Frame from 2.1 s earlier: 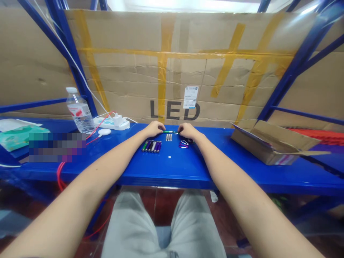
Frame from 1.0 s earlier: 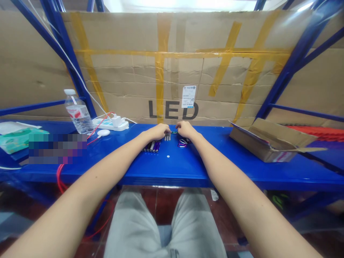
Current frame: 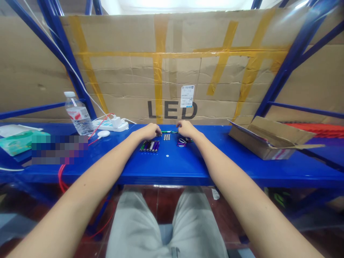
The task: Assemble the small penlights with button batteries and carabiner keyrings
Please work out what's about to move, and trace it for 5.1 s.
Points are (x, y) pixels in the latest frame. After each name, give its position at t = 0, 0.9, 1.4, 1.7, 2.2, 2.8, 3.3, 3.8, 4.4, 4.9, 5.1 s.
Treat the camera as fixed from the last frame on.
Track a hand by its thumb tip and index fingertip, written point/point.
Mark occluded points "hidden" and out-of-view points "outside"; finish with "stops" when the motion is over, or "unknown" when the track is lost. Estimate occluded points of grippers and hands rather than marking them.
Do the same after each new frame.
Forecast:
purple penlight: (156, 146) (156, 146) (156, 146) (161, 144) (165, 144) (152, 125) (153, 128) (164, 123) stops
left hand: (153, 134)/(162, 135) (160, 141)/(164, 141) (166, 143)/(168, 143) (169, 141)/(171, 139) (167, 149)/(165, 144) (155, 129)/(156, 128) (158, 133)/(158, 134) (169, 126)/(169, 125) (165, 126)/(167, 125) stops
right hand: (181, 130)/(176, 127) (179, 129)/(175, 128) (180, 128)/(175, 128) (180, 129)/(176, 128) (183, 126)/(178, 125) (178, 129)/(174, 129) (174, 130)/(171, 130) (169, 126)/(168, 126) (168, 124)/(165, 124) (168, 125)/(165, 125) (168, 127)/(164, 126)

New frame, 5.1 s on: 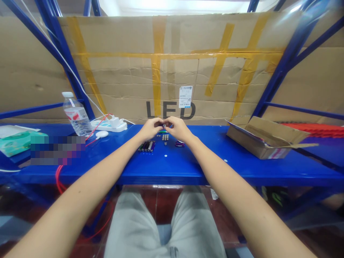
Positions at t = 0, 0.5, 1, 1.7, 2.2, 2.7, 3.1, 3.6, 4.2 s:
purple penlight: (162, 125) (163, 122) (167, 126) (173, 123) stops
left hand: (164, 128)/(166, 124) (163, 124)/(163, 121) (167, 125)/(165, 124) (171, 131)/(170, 130) (171, 126)/(170, 125) stops
right hand: (166, 127)/(163, 126) (169, 125)/(167, 123) (170, 126)/(167, 120) (168, 120)/(174, 122) (170, 116)/(176, 122) (171, 120)/(173, 122) stops

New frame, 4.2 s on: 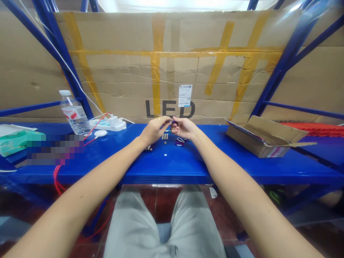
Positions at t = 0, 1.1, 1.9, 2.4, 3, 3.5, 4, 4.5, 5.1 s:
purple penlight: (174, 123) (171, 128) (170, 128) (170, 128) (170, 129) (169, 129) (166, 125) (157, 123) (159, 124)
small penlight end cap: (165, 143) (165, 143) (165, 143) (165, 143) (165, 143) (165, 143) (165, 143) (164, 142) (166, 134)
left hand: (170, 124)/(172, 122) (158, 129)/(162, 129) (166, 126)/(167, 126) (169, 128)/(171, 130) (159, 136)/(160, 136) (168, 129)/(170, 130) (168, 129)/(168, 125) (156, 118)/(157, 117) (161, 122)/(162, 121)
right hand: (171, 116)/(173, 119) (173, 131)/(168, 131) (172, 133)/(167, 132) (170, 133)/(167, 132) (172, 134)/(167, 132) (171, 133)/(167, 133) (168, 133)/(165, 132) (166, 141)/(165, 140) (167, 135)/(166, 136)

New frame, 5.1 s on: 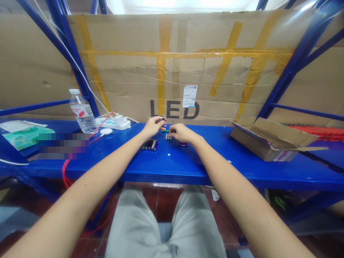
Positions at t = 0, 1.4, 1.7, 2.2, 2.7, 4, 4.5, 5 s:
purple penlight: (163, 123) (169, 127) (171, 127) (172, 127) (171, 124) (163, 123) (167, 124) (166, 123)
carabiner keyring: hidden hidden hidden hidden hidden (176, 134) (175, 126) (175, 125)
small penlight end cap: (170, 133) (173, 127) (174, 127) (175, 128) hidden hidden hidden hidden
left hand: (165, 121)/(166, 120) (170, 127)/(170, 128) (172, 130)/(171, 129) (174, 127)/(173, 129) (172, 124)/(172, 124) (168, 124)/(168, 124) (175, 126)/(174, 126) (173, 125)/(172, 125)
right hand: (170, 135)/(170, 136) (174, 127)/(177, 132) (173, 129)/(179, 132) (175, 129)/(179, 131) (175, 124)/(177, 129) (175, 134)/(176, 136) (172, 126)/(176, 125) (174, 124)/(176, 125)

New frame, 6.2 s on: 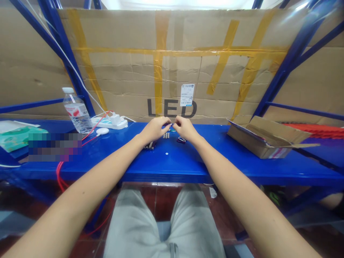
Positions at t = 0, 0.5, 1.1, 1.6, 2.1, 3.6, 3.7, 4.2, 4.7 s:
left hand: (170, 126)/(172, 125) (164, 121)/(166, 119) (171, 120)/(172, 118) (151, 103)/(170, 110) stops
right hand: (175, 125)/(178, 126) (174, 122)/(176, 123) (167, 126)/(169, 128) (166, 128)/(169, 130) (165, 130)/(166, 132) (166, 130)/(166, 132) (166, 129)/(166, 132) (166, 129)/(169, 133) (167, 128)/(170, 132)

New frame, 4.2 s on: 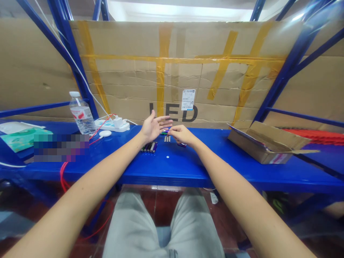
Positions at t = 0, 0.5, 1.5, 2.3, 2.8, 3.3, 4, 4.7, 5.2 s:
purple penlight: (155, 148) (155, 148) (155, 148) (155, 148) (155, 148) (155, 148) (162, 147) stops
left hand: (154, 108)/(171, 116) (154, 108)/(171, 116) (165, 126)/(165, 125) (162, 132)/(163, 132) (160, 132)/(163, 132) (156, 137)/(157, 137) (162, 148)/(163, 143) (164, 140)/(166, 140) (168, 153)/(165, 152)
right hand: (167, 132)/(170, 136) (168, 131)/(171, 136) (174, 131)/(170, 126) (176, 132)/(173, 133) (177, 132)/(173, 134) (184, 128)/(180, 129) (181, 129)/(178, 130) (178, 127)/(175, 129) (177, 127)/(173, 129)

